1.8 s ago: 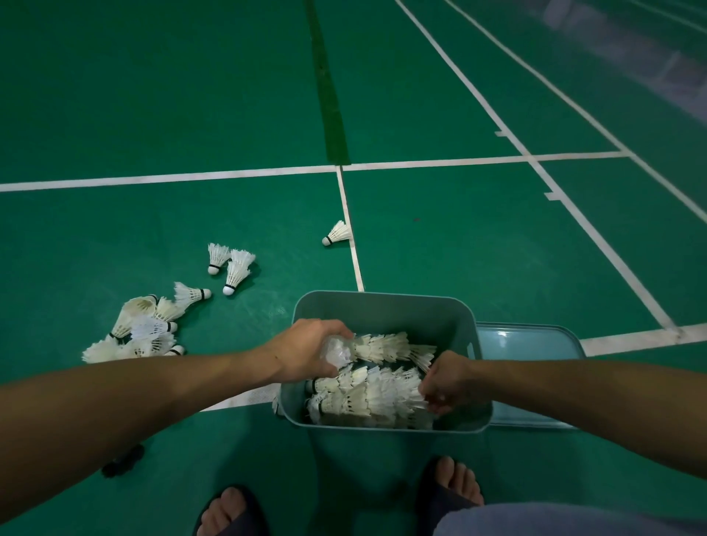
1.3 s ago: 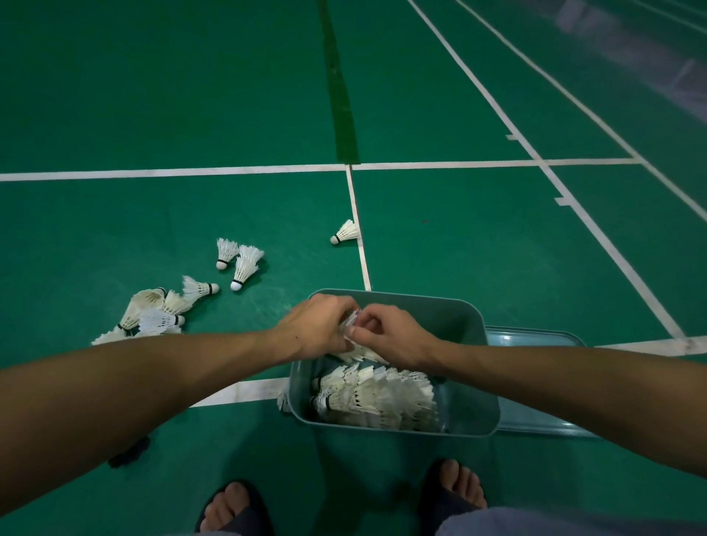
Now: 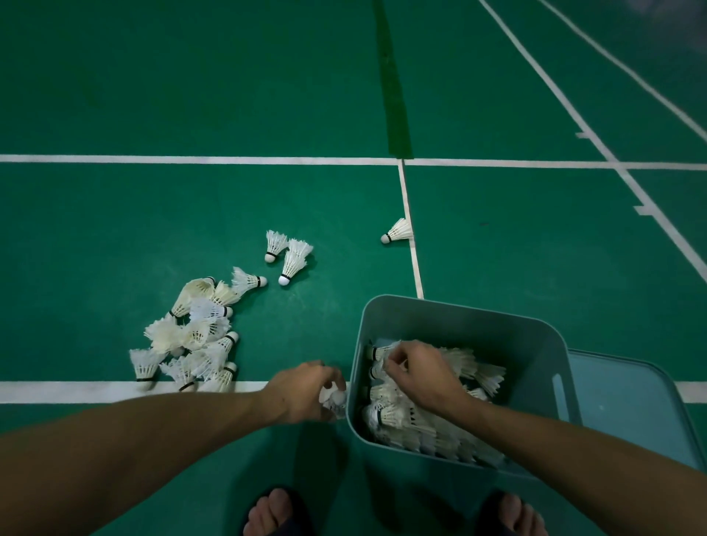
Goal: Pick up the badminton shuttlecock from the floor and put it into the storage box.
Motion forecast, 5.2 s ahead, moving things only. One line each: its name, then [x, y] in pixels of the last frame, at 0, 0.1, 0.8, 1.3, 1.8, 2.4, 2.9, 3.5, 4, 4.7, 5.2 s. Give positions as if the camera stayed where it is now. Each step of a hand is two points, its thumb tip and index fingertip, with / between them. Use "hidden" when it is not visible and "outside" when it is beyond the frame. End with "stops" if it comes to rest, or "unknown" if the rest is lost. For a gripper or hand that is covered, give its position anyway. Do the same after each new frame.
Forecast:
white shuttlecock: [334, 398] [336, 396] [340, 358] [306, 275] [314, 290] [407, 339] [409, 315] [406, 341] [406, 328] [421, 320] [429, 328]
white shuttlecock: [398, 231] [398, 231] [398, 231] [394, 230] [379, 250] [452, 349] [399, 359] hidden hidden hidden hidden
white shuttlecock: [297, 254] [297, 254] [297, 254] [297, 254] [328, 287] [410, 307] [413, 291] [413, 313] [435, 335] [406, 363] hidden
white shuttlecock: [289, 271] [289, 271] [289, 271] [302, 277] [317, 284] [378, 308] [382, 296] [379, 318] hidden hidden hidden
left hand: [334, 416]/[339, 385] [337, 408]/[340, 381] [352, 361]/[334, 360] [319, 277]/[305, 275] [326, 296]/[316, 295] [417, 339]/[398, 330] [417, 317]/[407, 305] [411, 346]/[407, 331] [416, 325]/[408, 322] [414, 313]/[399, 307] [413, 335]/[408, 321]
right hand: [387, 358]/[391, 371] [389, 341]/[393, 351] [380, 249]/[384, 259] [383, 237]/[390, 241] [391, 250]/[385, 251] [469, 337]/[464, 338] [410, 368]/[400, 359] [437, 348]/[434, 338] [448, 340]/[454, 350] [411, 369]/[418, 369] [429, 351]/[434, 341]

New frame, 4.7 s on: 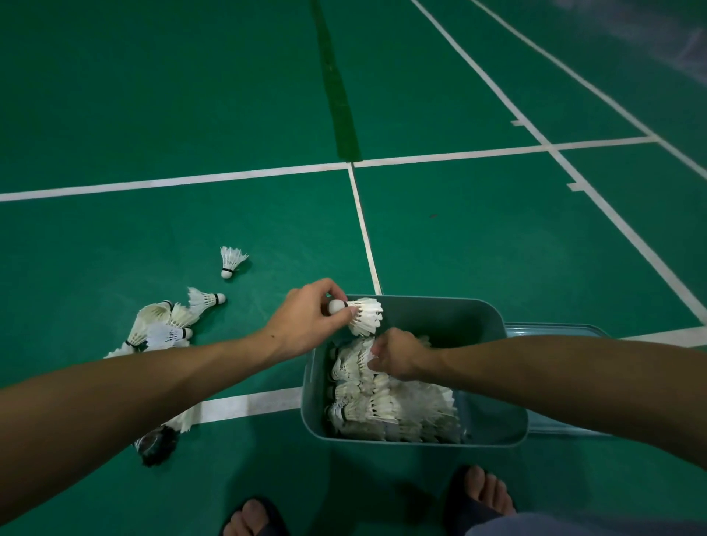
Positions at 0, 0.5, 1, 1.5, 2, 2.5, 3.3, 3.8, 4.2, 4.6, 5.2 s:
white shuttlecock: [358, 315] [369, 321] [390, 354] [381, 356] hidden hidden hidden hidden hidden hidden hidden
cream shuttlecock: [184, 420] [184, 420] [184, 420] [184, 420] [184, 420] [184, 420] [202, 404] [227, 378] [371, 356] [418, 343] [394, 355]
white shuttlecock: [146, 403] [146, 403] [146, 403] [146, 403] [146, 403] [146, 403] [155, 412] [171, 386] [298, 368] [330, 357] [326, 388]
white shuttlecock: [180, 375] [180, 375] [180, 375] [180, 375] [180, 375] [180, 375] [182, 377] [206, 338] [337, 318] [357, 317] [357, 352]
left hand: [357, 310]/[343, 305] [360, 331]/[354, 318] [377, 365]/[363, 339] [382, 358]/[371, 343] [292, 342]/[294, 345] [110, 404]/[105, 407] [149, 381]/[143, 394] [178, 335]/[170, 352] [319, 320]/[311, 331] [344, 312]/[340, 324] [347, 343]/[342, 352]
right hand: [368, 363]/[375, 362] [377, 343]/[382, 334] [403, 361]/[412, 367] [391, 374]/[399, 374] [345, 361]/[351, 356] [199, 413]/[209, 409] [199, 392]/[201, 387] [232, 366]/[226, 368] [393, 337]/[392, 350] [417, 336]/[430, 339] [409, 352]/[413, 363]

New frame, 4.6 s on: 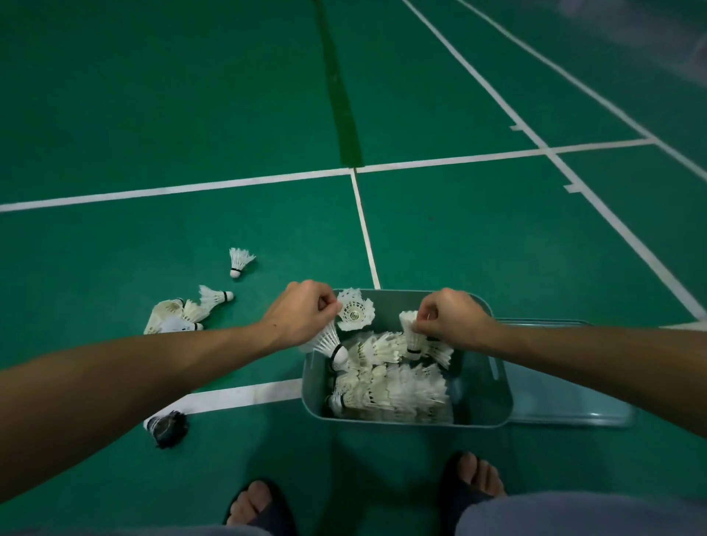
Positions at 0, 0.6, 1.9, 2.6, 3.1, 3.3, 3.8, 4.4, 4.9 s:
cream shuttlecock: [413, 334] [392, 347] hidden hidden hidden hidden hidden hidden hidden
white shuttlecock: [329, 345] [326, 374] [365, 353] [364, 356] [384, 350] [429, 314] [424, 354] hidden hidden
white shuttlecock: [355, 309] [356, 341] [424, 339] [406, 354] hidden hidden hidden hidden hidden
left hand: [341, 302]/[338, 313] [345, 331]/[340, 340] [359, 348]/[352, 326] [357, 344]/[357, 343] [381, 331]/[381, 331] [380, 321]/[379, 321] [392, 366]/[373, 335] [368, 338]/[365, 338] [218, 320]/[216, 325]
right hand: [410, 325]/[422, 328] [405, 342]/[409, 353] [436, 332]/[443, 343] [422, 358]/[425, 363] [387, 347]/[388, 332] [430, 304]/[439, 309] [443, 355]/[445, 360] [436, 351]/[443, 352] [312, 343]/[311, 334]

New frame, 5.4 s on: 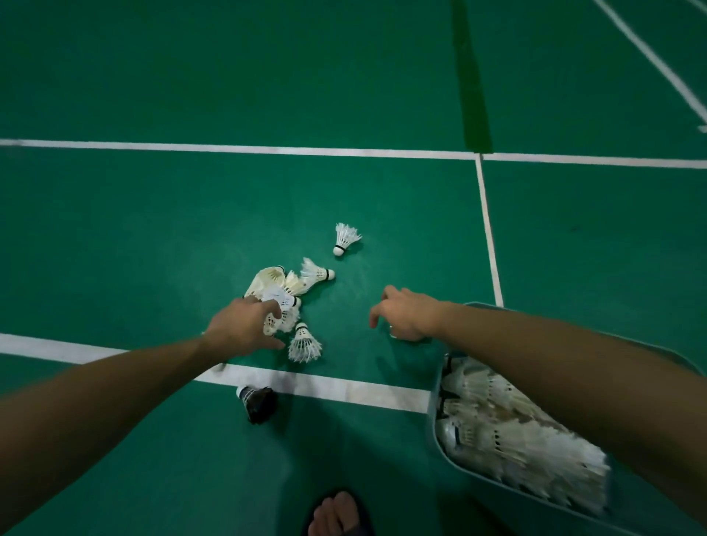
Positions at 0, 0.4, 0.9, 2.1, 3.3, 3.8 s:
white shuttlecock: [395, 332] [405, 328] [389, 313] [595, 403] hidden hidden
white shuttlecock: [271, 322] [286, 329] [324, 331] [561, 426] [542, 367] [506, 333]
left hand: [283, 346]/[276, 318] [298, 346]/[273, 342] [310, 323]/[300, 328] [528, 393]/[509, 392] [533, 375]/[484, 382] [493, 321]/[477, 332]
right hand: [395, 326]/[372, 324] [401, 314]/[397, 316] [407, 304]/[407, 303] [624, 394]/[629, 401] [550, 395]/[546, 382] [509, 389]/[520, 398]

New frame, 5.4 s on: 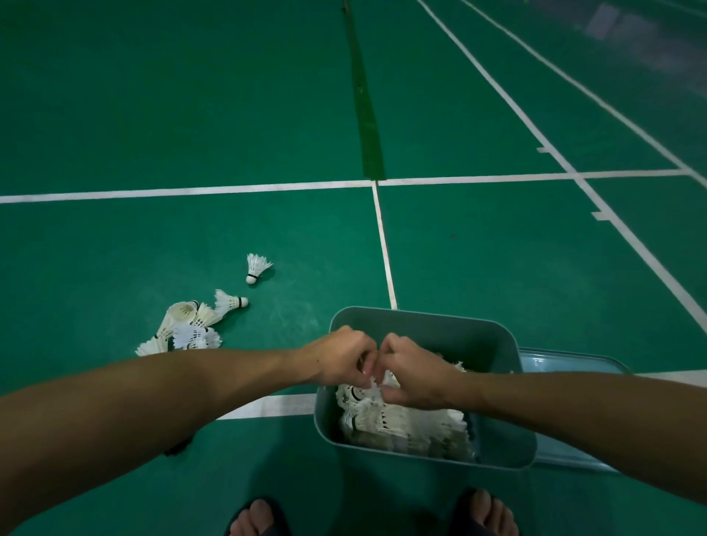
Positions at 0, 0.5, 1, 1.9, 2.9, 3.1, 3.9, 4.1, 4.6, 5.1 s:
white shuttlecock: [376, 381] [370, 385] [368, 393] hidden hidden hidden hidden hidden hidden hidden
black shuttlecock: [179, 445] [179, 445] [179, 445] [179, 445] [223, 403] [255, 371] [379, 386] [379, 393] stops
cream shuttlecock: hidden hidden hidden [172, 378] [191, 371] [218, 355] [358, 324] [355, 338] [357, 351] [394, 344]
white shuttlecock: hidden hidden hidden [118, 390] [154, 390] [180, 377] [323, 347] [319, 359] [318, 371] [345, 356]
left hand: [366, 383]/[364, 372] [367, 389]/[371, 360] [358, 390]/[370, 364] [117, 398]/[117, 393] [173, 366]/[157, 380] [203, 347]/[175, 363] [346, 310]/[319, 329] [345, 324]/[320, 344] [343, 337]/[320, 352] [375, 337]/[346, 341]
right hand: [381, 391]/[378, 376] [361, 402]/[372, 395] [356, 412]/[367, 401] [211, 422]/[216, 410] [220, 400]/[220, 395] [261, 370]/[259, 362] [384, 388]/[382, 379] [382, 394]/[379, 388] [379, 365]/[384, 336] [399, 347]/[408, 347]

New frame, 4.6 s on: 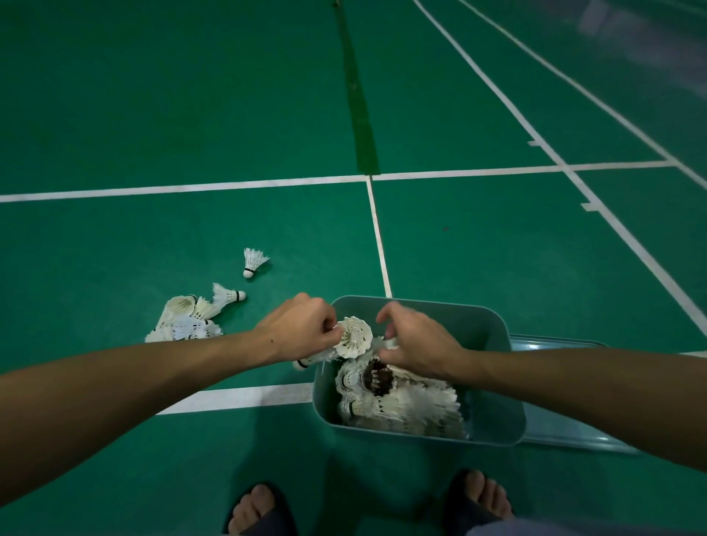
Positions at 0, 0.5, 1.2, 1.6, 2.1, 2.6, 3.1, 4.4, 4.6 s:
cream shuttlecock: [352, 337] [388, 329] [385, 375] hidden hidden hidden hidden hidden hidden
white shuttlecock: [315, 357] [341, 341] [360, 327] [364, 338] [410, 335] [401, 370] [392, 370] hidden hidden
left hand: [339, 324]/[317, 339] [370, 322]/[342, 328] [360, 337]/[353, 330] [361, 343]/[355, 339] [384, 342]/[378, 329] [385, 386]/[369, 363] [384, 365]/[372, 352] [202, 332]/[212, 302] [192, 336]/[212, 294]
right hand: [374, 351]/[379, 323] [393, 333]/[402, 333] [392, 384]/[400, 396] [387, 361]/[393, 335] [412, 336]/[419, 332] [412, 375]/[422, 385] [407, 381]/[414, 382] [239, 299]/[225, 286] [242, 304]/[212, 289]

